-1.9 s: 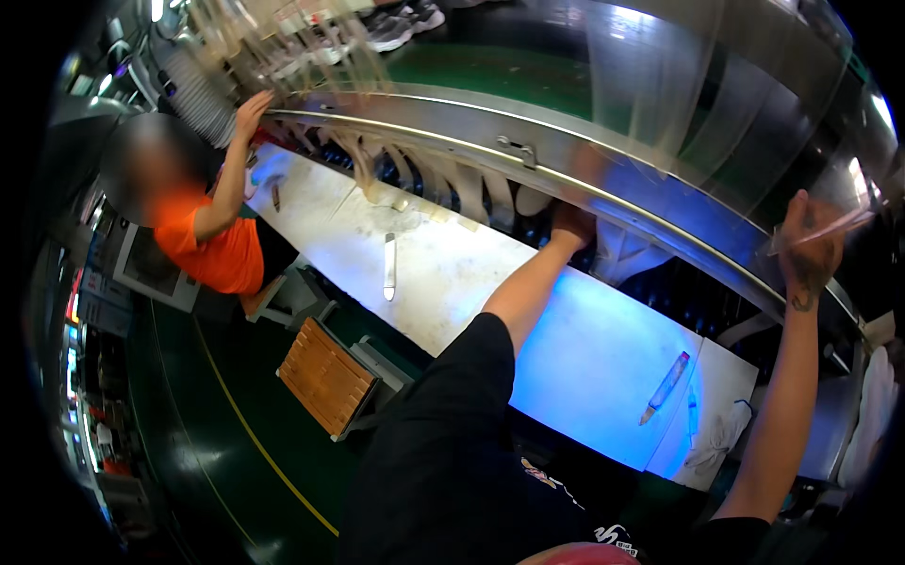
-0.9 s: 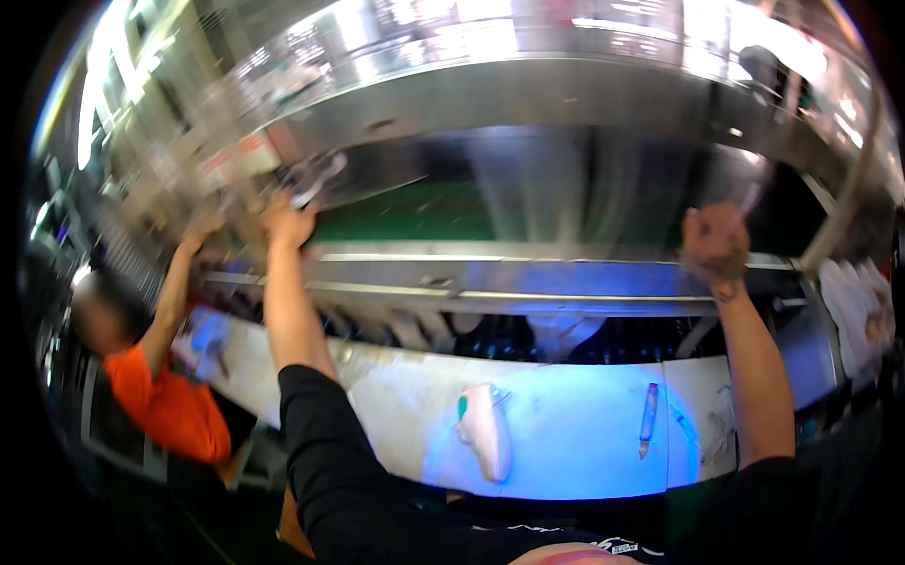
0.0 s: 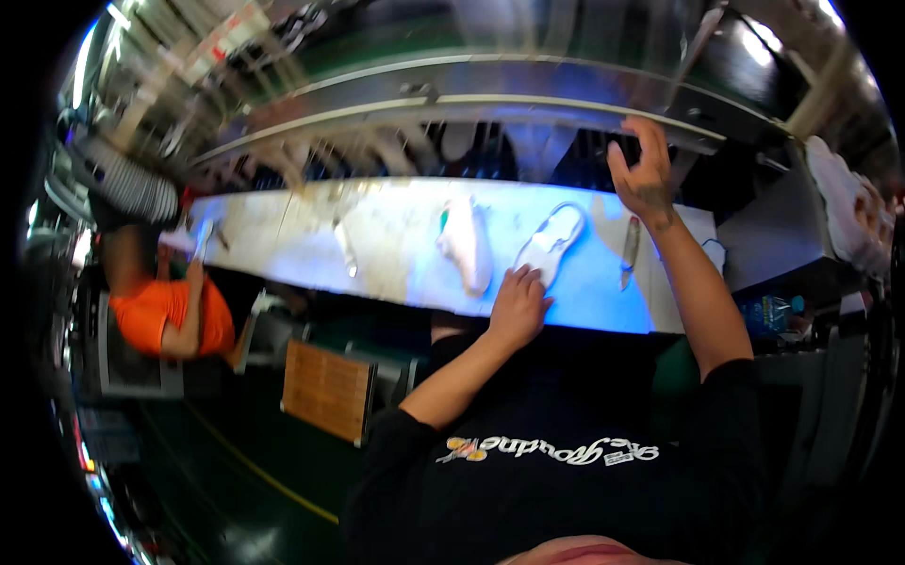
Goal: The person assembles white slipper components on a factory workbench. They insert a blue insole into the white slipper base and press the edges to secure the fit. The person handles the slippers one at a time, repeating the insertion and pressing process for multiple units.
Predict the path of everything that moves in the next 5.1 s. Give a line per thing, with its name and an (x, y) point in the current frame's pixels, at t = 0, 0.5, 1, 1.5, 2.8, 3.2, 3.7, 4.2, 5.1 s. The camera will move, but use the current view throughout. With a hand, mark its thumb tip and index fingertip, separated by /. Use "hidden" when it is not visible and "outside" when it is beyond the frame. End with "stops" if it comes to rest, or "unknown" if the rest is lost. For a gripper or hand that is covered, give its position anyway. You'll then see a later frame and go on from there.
white shoe upper on teal last: (464, 244) (455, 240) (491, 295) (491, 323) (497, 329) stops
white shoe sole: (552, 243) (546, 254) (555, 285) (547, 286) (528, 297) (528, 297) (526, 293) (529, 289) (528, 276)
left hand: (550, 297)/(542, 277) (448, 256)/(437, 215) (477, 320)/(467, 292) (503, 278)/(505, 263) (515, 281)/(519, 274) (515, 279)/(518, 275) (517, 278)/(516, 272) (510, 280)/(510, 264) (498, 289)/(501, 272)
right hand: (612, 149)/(626, 125) (536, 275)/(562, 232) (562, 294)/(569, 267) (551, 281)/(552, 273) (535, 284)/(534, 279) (534, 283)/(533, 279) (530, 278)/(531, 275) (533, 272)/(534, 271) (534, 258)/(530, 255)

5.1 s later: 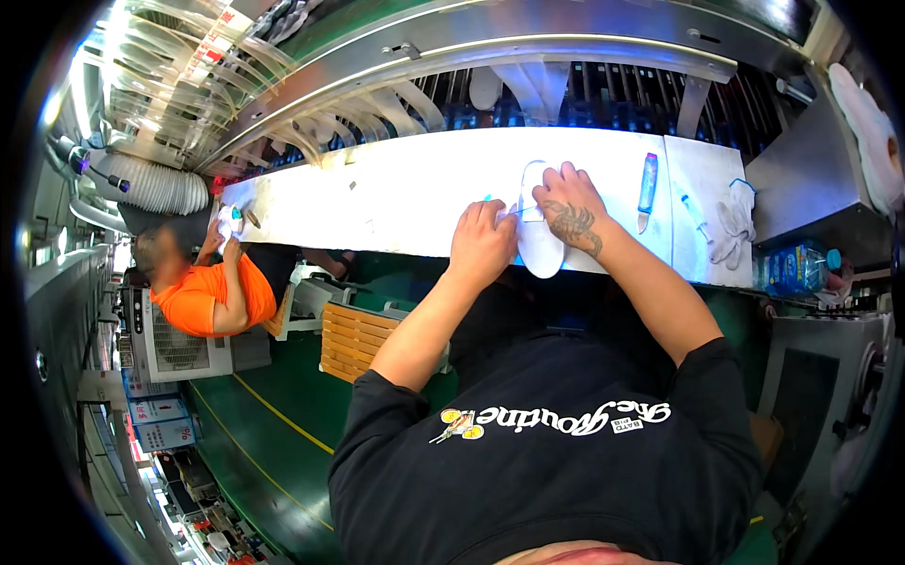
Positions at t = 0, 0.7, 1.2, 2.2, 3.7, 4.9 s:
white shoe sole: (539, 220) (535, 247) (543, 252) stops
left hand: (512, 236)/(514, 218) (521, 247)/(521, 241) (534, 244)/(534, 241) (534, 243)/(533, 239) (534, 239)/(531, 234) (537, 239)/(538, 233)
right hand: (547, 202)/(545, 199) (540, 236)/(543, 229) (554, 246)/(554, 240) (560, 247)/(557, 239) (554, 237)/(555, 231) (554, 242)/(554, 236)

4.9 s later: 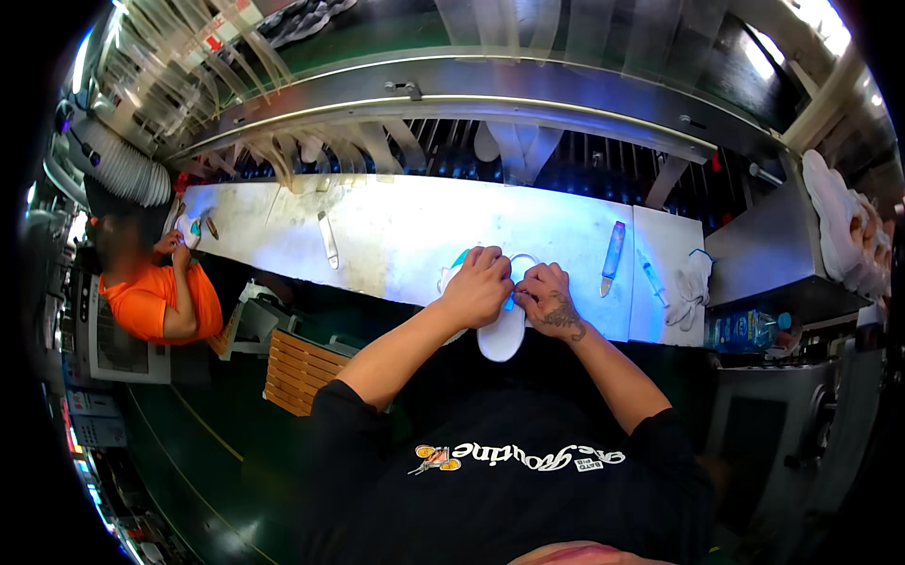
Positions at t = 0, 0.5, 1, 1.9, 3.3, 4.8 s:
white shoe upper on teal last: (452, 277) (449, 281) (479, 288) (529, 348) (524, 349) (535, 335)
white shoe sole: (508, 309) (513, 306) (488, 330) (530, 373) (526, 370) (543, 362)
left hand: (501, 295)/(502, 290) (502, 299)/(504, 275) (468, 319)/(457, 290) (520, 376)/(509, 362) (526, 383)/(512, 352) (539, 376)/(517, 347)
right hand: (517, 299)/(517, 293) (522, 303)/(529, 284) (505, 342)/(499, 326) (544, 369)/(547, 359) (539, 367)/(532, 338) (555, 374)/(554, 340)

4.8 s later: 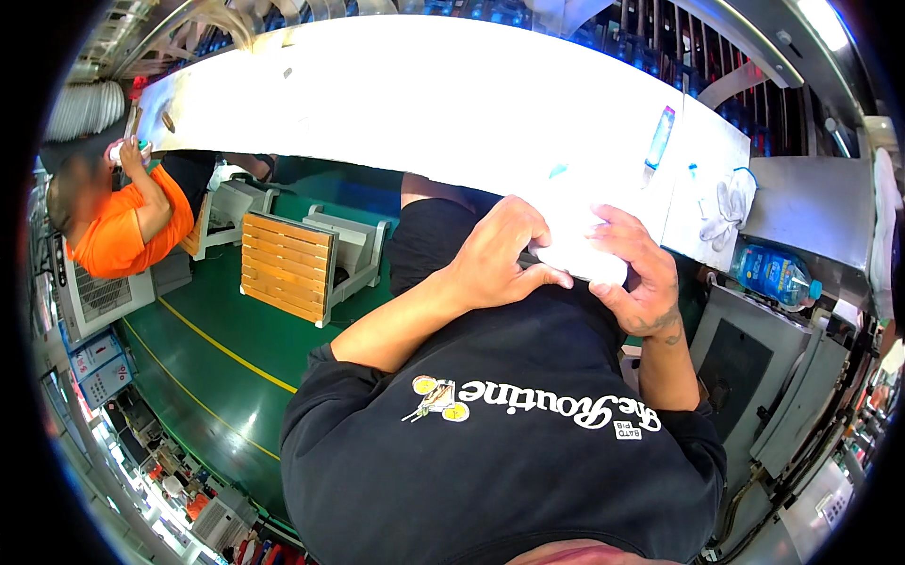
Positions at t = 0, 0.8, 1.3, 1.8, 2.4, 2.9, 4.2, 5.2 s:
white shoe upper on teal last: (575, 233) (587, 219) (613, 240) (614, 243) (547, 226) (551, 243) (507, 184) (495, 174)
white shoe sole: (577, 266) (593, 255) hidden hidden (543, 254) (560, 262) (500, 215) (489, 204)
left hand: (567, 279)/(546, 242) (562, 253)/(555, 225) (594, 257)/(619, 202) (596, 257)/(614, 206) (549, 262)/(555, 197) (558, 278)/(562, 214) (490, 217)/(494, 180) (473, 208)/(471, 148)
right hand: (591, 283)/(595, 241) (596, 262)/(607, 235) (603, 269)/(641, 221) (613, 280)/(639, 226) (556, 264)/(581, 221) (543, 282)/(562, 270) (496, 229)/(522, 204) (494, 220)/(514, 187)

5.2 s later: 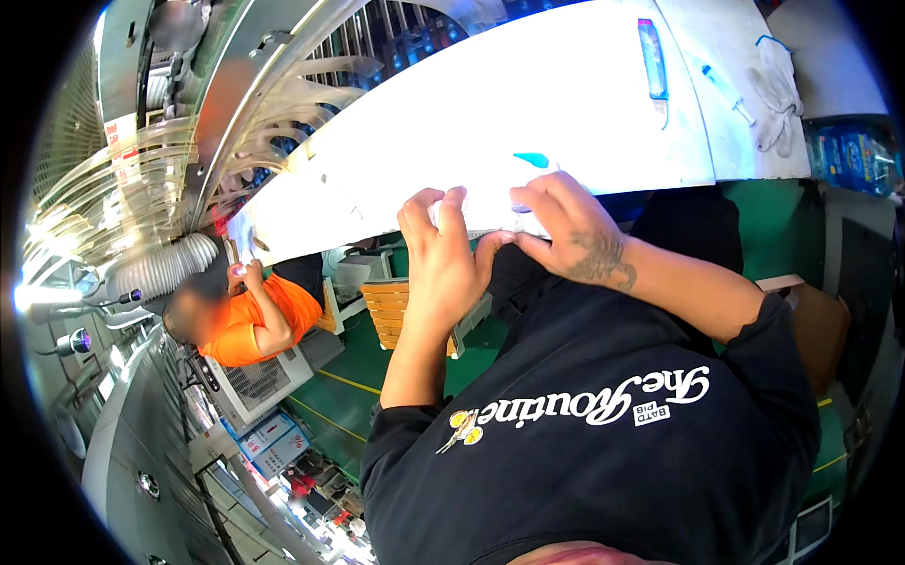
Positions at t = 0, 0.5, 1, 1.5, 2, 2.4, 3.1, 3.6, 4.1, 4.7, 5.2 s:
white shoe upper on teal last: (498, 198) (492, 188) (487, 175) (564, 172) (548, 181) (540, 196) (542, 189) (591, 211) (584, 235) (584, 226) (581, 221)
white shoe sole: (505, 227) (504, 217) (508, 212) (584, 204) (574, 192) (561, 209) (565, 208) (602, 262) (589, 264) (589, 253) (589, 250)
left hand: (497, 234)/(459, 190) (503, 225)/(462, 179) (476, 183)/(440, 168) (555, 174)/(537, 134) (549, 238)/(542, 186) (529, 234)/(532, 191) (544, 233)/(530, 185) (604, 258)/(578, 211) (591, 268)/(580, 227) (598, 260)/(568, 218) (594, 259)/(576, 174)
right hand: (520, 238)/(518, 203) (511, 227)/(520, 200) (508, 191)/(526, 159) (551, 125)/(557, 123) (528, 88)/(537, 94) (495, 119)/(505, 113) (506, 112)/(514, 102) (588, 125)/(587, 128) (609, 274)/(594, 222) (602, 256)/(604, 216) (596, 260)/(597, 210)

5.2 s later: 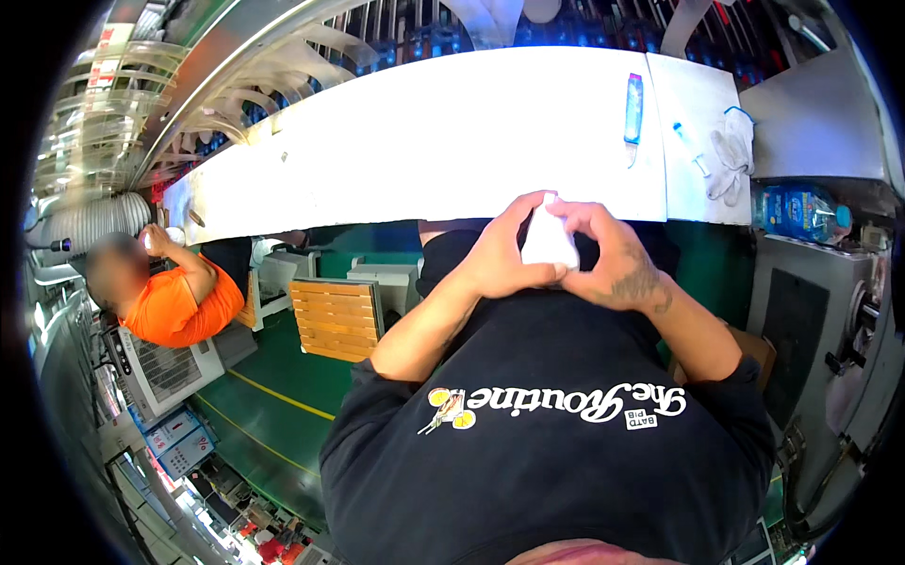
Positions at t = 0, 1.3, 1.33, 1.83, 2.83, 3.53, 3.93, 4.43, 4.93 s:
white shoe upper on teal last: (547, 237) (468, 236) (468, 236) (478, 239) (480, 235) (456, 224) (461, 222) (467, 217) (510, 179)
white shoe sole: (552, 264) (491, 262) (492, 262) (499, 266) (501, 256) (481, 241) (483, 239) (486, 236) (522, 211)
left hand: (554, 274)/(546, 195) (489, 273)/(477, 203) (492, 276)/(476, 203) (508, 302)/(486, 208) (497, 281)/(492, 222) (462, 259)/(451, 215) (459, 260)/(453, 217) (464, 257)/(465, 215) (536, 213)/(512, 144)
right hand: (558, 274)/(567, 228) (507, 262)/(489, 225) (506, 261)/(489, 226) (509, 271)/(507, 244) (502, 259)/(510, 204) (482, 249)/(485, 191) (487, 244)/(489, 178) (482, 232)/(495, 173) (538, 173)/(527, 152)

